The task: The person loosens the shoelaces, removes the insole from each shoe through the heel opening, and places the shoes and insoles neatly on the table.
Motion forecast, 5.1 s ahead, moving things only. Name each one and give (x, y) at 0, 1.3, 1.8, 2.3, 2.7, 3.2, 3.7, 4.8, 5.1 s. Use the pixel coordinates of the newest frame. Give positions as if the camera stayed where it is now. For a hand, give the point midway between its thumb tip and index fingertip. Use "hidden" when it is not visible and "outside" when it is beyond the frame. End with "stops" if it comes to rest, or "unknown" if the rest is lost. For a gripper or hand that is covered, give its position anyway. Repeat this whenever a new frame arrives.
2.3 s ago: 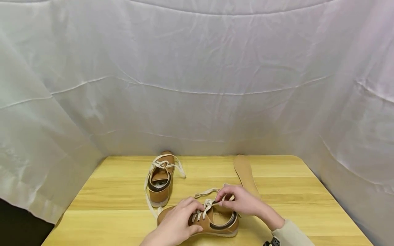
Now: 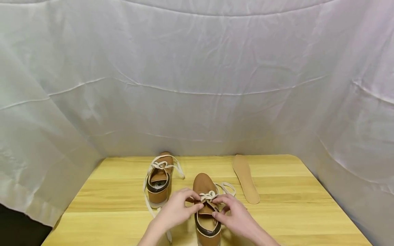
left hand: (203, 203) (191, 205) (189, 205) (199, 203) (199, 184) (206, 177) (203, 183) (189, 210) (189, 211)
right hand: (212, 208) (225, 202) (228, 201) (219, 204) (219, 215) (209, 232) (220, 232) (235, 203) (229, 197)

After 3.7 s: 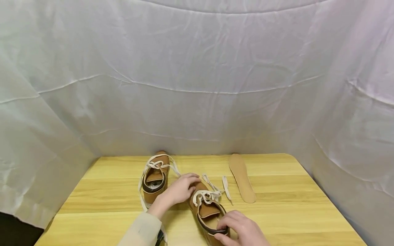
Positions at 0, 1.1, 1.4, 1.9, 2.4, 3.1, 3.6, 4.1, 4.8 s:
left hand: (200, 183) (185, 211) stops
right hand: (216, 233) (232, 203) (225, 197) (218, 199) (219, 202) (221, 204) (221, 204) (221, 204) (218, 203)

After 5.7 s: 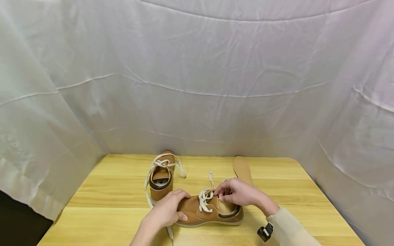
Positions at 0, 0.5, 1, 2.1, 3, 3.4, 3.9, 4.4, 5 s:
right hand: (219, 198) (218, 195) (218, 195) (230, 195) (226, 214) (228, 213) (233, 212) (240, 211) (240, 211)

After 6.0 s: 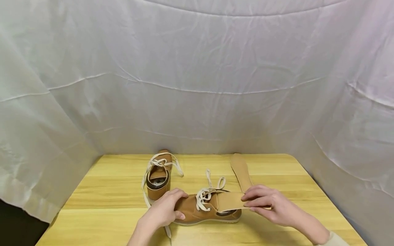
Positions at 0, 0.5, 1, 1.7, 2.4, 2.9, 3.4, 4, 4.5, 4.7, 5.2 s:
tan insole: (235, 201) (240, 201) (247, 202) (252, 203) (263, 202) (267, 175) (274, 163) (268, 169) (263, 173) stops
right hand: (248, 208) (253, 208) (258, 208) (267, 211) (285, 211) (289, 185) (284, 172) (275, 175) (267, 184) (265, 185) (264, 179)

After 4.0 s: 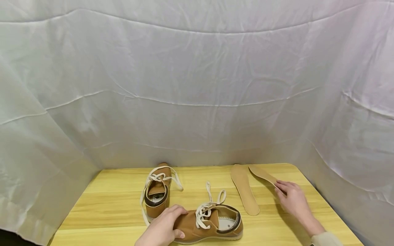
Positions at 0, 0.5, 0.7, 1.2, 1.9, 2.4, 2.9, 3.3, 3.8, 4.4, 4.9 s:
brown leather shoe with white laces: (205, 223) (205, 224) (205, 223) (205, 224) (205, 224) (205, 223) (210, 223) (214, 219) (207, 218) (203, 216) (196, 206)
left hand: (189, 226) (189, 225) (189, 225) (189, 224) (205, 216) (208, 223) (208, 218) (205, 210) (198, 213) (200, 219) (190, 201)
right hand: (276, 186) (269, 195) (267, 196) (266, 190) (229, 199) (221, 206) (226, 207) (230, 213) (225, 226) (213, 221) (203, 203)

